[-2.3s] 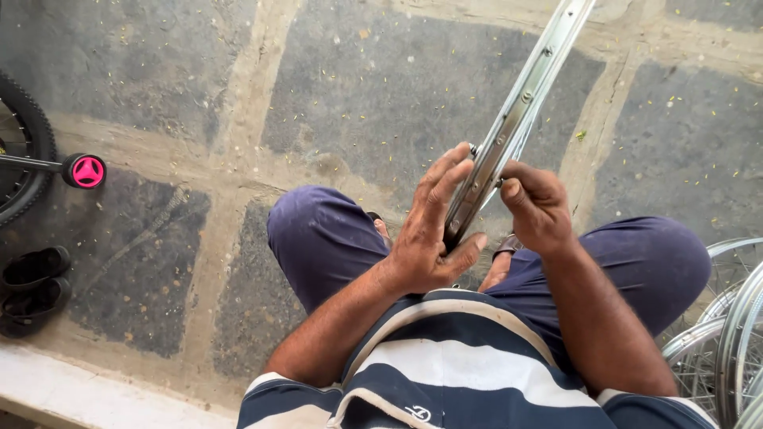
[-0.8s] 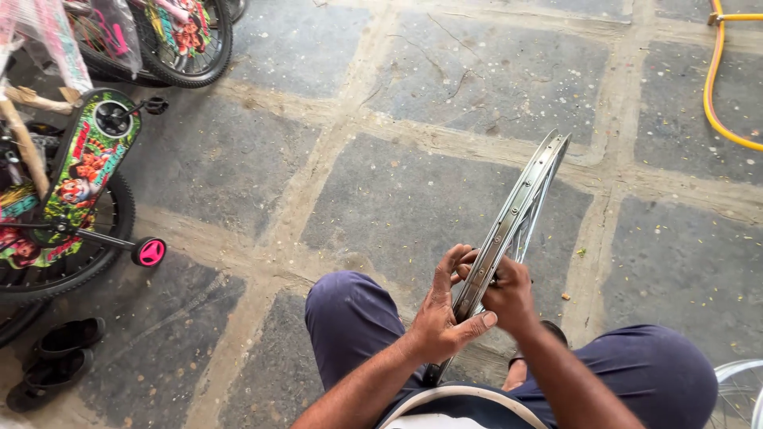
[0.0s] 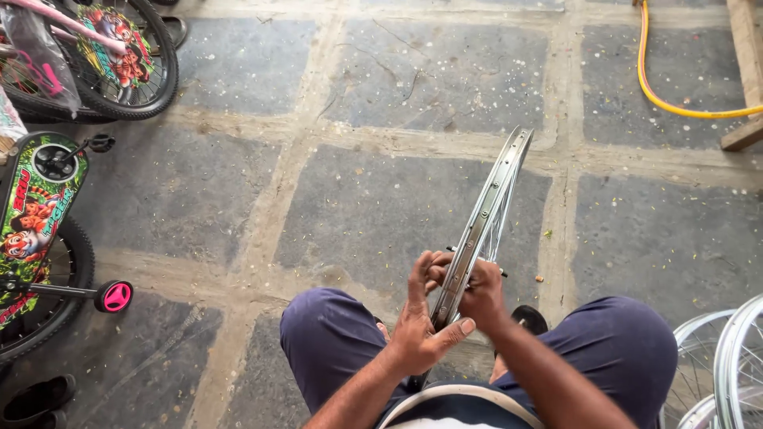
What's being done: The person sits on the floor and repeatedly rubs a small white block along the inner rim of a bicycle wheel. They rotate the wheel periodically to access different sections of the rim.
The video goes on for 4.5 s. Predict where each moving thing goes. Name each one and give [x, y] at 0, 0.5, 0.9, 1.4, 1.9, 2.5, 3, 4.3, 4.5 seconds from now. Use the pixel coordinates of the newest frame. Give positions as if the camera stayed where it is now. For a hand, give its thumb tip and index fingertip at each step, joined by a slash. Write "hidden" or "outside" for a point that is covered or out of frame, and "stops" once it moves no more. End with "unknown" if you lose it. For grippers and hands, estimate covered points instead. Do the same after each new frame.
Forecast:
left hand: [468, 322]/[421, 251] [468, 327]/[423, 255] [474, 331]/[431, 255] [483, 336]/[440, 261] [483, 332]/[440, 258] [486, 339]/[445, 264] stops
right hand: [441, 277]/[436, 260] [463, 296]/[463, 277] [460, 297]/[456, 274] [476, 298]/[476, 271] [466, 289]/[459, 273] [500, 294]/[487, 272] [465, 305]/[454, 279] [467, 299]/[465, 268] [463, 294]/[463, 269]

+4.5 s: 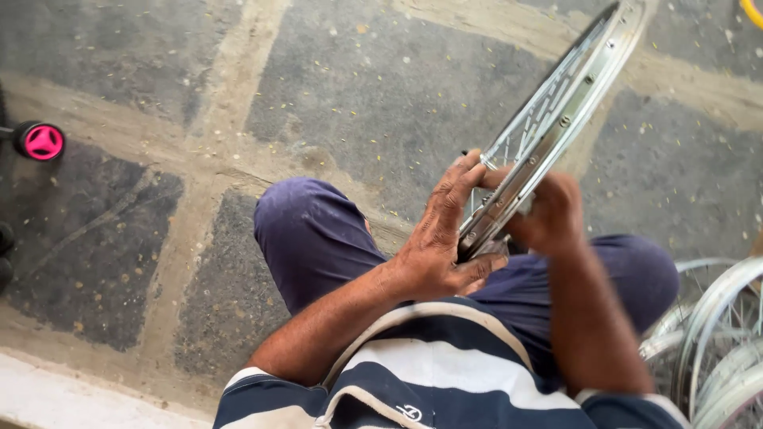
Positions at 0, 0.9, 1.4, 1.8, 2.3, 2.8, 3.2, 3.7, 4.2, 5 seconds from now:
silver spoked bicycle wheel: [539, 133] [540, 134] [544, 132] [542, 135] [544, 133] [540, 127] [508, 138] [527, 129] [509, 127] [511, 124]
small whitish block tool: [525, 205] [518, 210] hidden hidden hidden [520, 194] [507, 168] hidden hidden [487, 187]
left hand: [503, 262]/[474, 167] [498, 257]/[470, 161] [502, 260]/[477, 163] [502, 259]/[474, 165] [499, 254]/[467, 160] [499, 254]/[466, 151] [513, 184]/[511, 74] [480, 247]/[461, 164] [480, 234]/[451, 142] [476, 242]/[447, 142]
right hand: [479, 201]/[488, 171] [475, 176]/[508, 188] [499, 212]/[485, 177] [478, 196]/[476, 172] [517, 217]/[493, 181] [471, 193]/[509, 174] [516, 177]/[518, 159] [511, 189]/[488, 174] [475, 193]/[488, 162] [458, 184]/[479, 163]

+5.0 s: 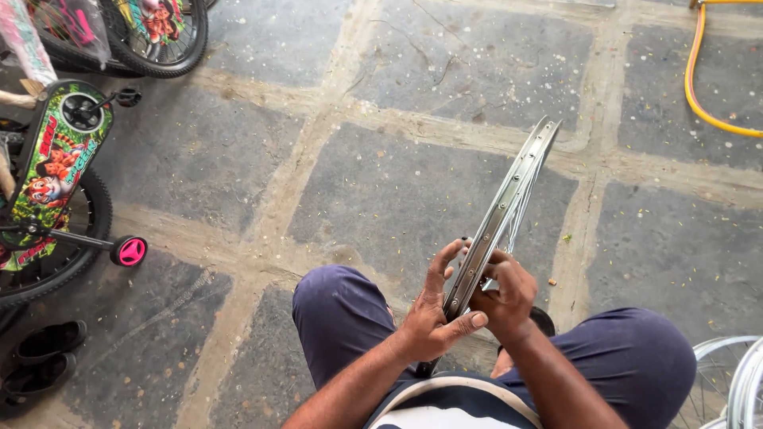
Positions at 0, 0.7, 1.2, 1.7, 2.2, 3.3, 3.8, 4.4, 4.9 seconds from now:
silver spoked bicycle wheel: [496, 232] [500, 240] [508, 258] [509, 270] [515, 262] [524, 258] [526, 260] stops
small whitish block tool: [489, 284] hidden hidden hidden hidden [539, 297] [545, 297] [541, 299] [538, 300]
left hand: [479, 323]/[449, 247] [471, 331]/[457, 243] [486, 268]/[509, 256] [501, 270]/[527, 277] [501, 278]/[528, 283] [495, 287]/[520, 293] [501, 275]/[526, 272] [499, 277]/[525, 280] [497, 290]/[521, 285]
right hand: [466, 283]/[479, 264] [496, 282]/[471, 263] [513, 274]/[520, 248] [508, 287]/[517, 263] [508, 299]/[505, 266] [503, 280]/[525, 280] [502, 275]/[531, 282] [514, 302]/[507, 265] [504, 283]/[523, 278]

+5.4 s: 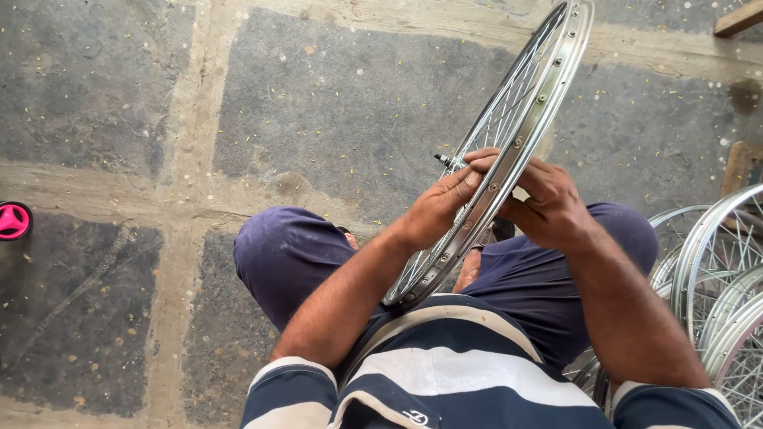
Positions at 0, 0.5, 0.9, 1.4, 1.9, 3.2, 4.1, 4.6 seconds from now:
silver spoked bicycle wheel: [494, 157] [493, 155] [488, 156] [477, 157] [492, 150] [468, 139] [468, 144] [480, 136]
small whitish block tool: [511, 198] [512, 196] hidden hidden hidden [465, 179] hidden hidden
left hand: [471, 175]/[499, 166] [459, 175]/[488, 170] [459, 175]/[489, 179] [490, 158]/[477, 65] [465, 226]/[456, 182] [474, 251]/[412, 160] [473, 257]/[416, 167] [474, 255]/[428, 166]
right hand: [484, 201]/[479, 165] [464, 181]/[501, 187] [484, 202]/[490, 179] [481, 180]/[481, 164] [458, 177]/[439, 173] [439, 187]/[441, 152] [479, 198]/[465, 168] [450, 198]/[438, 174]

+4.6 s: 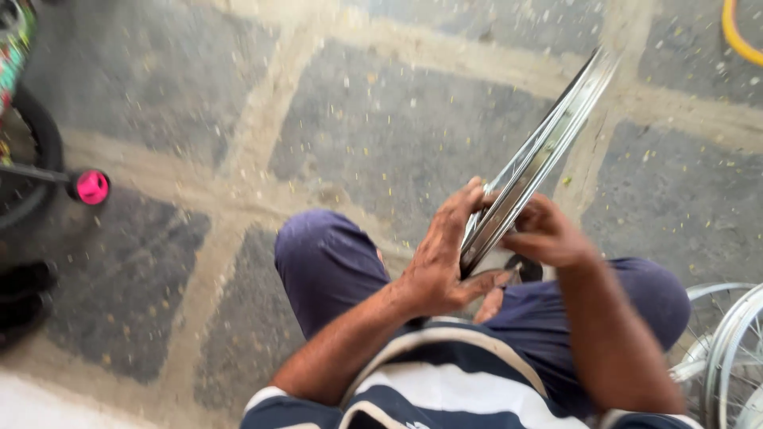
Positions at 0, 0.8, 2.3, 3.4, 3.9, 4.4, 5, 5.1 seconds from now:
silver spoked bicycle wheel: [527, 169] [524, 185] [537, 169] [538, 166] [541, 165] [542, 164] [537, 165] [526, 177]
left hand: [504, 281]/[473, 189] [511, 279]/[496, 189] [507, 281]/[495, 200] [509, 278]/[498, 199] [511, 278]/[499, 200] [509, 282]/[471, 186] [511, 275]/[481, 178] [524, 237]/[499, 141]
right hand: [489, 224]/[481, 200] [527, 214]/[507, 192] [523, 241]/[531, 205] [502, 238]/[486, 206] [496, 212]/[527, 222] [528, 218]/[500, 195] [504, 231]/[516, 217] [520, 229]/[522, 216]

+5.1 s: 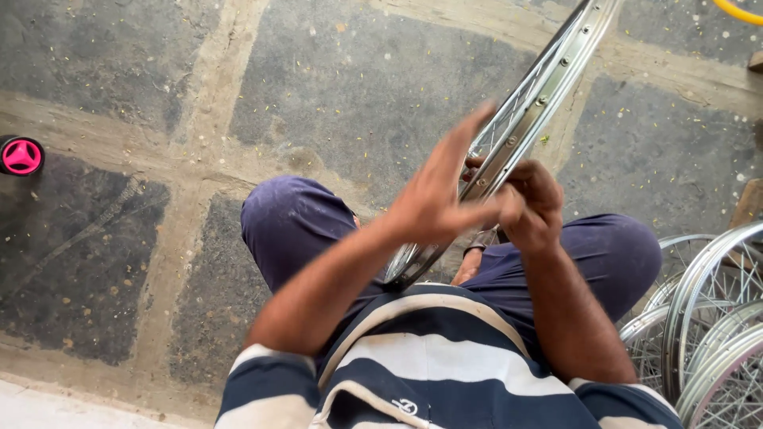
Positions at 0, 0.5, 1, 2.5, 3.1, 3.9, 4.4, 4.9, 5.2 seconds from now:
silver spoked bicycle wheel: [513, 137] [515, 128] [513, 133] [504, 141] [511, 134] [512, 134] [485, 129] [485, 132] [490, 134]
left hand: [511, 204]/[485, 96] [465, 239]/[472, 154] [482, 253]/[448, 161] [483, 250]/[444, 156] [487, 254]/[447, 158] [481, 257]/[447, 164] [463, 234]/[413, 139] [467, 232]/[418, 138] [472, 231]/[426, 139]
right hand: [504, 194]/[505, 180] [488, 195]/[487, 178] [449, 198]/[457, 175] [497, 214]/[483, 183] [465, 179]/[476, 155] [466, 203]/[469, 176] [468, 196]/[437, 173] [463, 191]/[460, 170] [460, 197]/[443, 164]

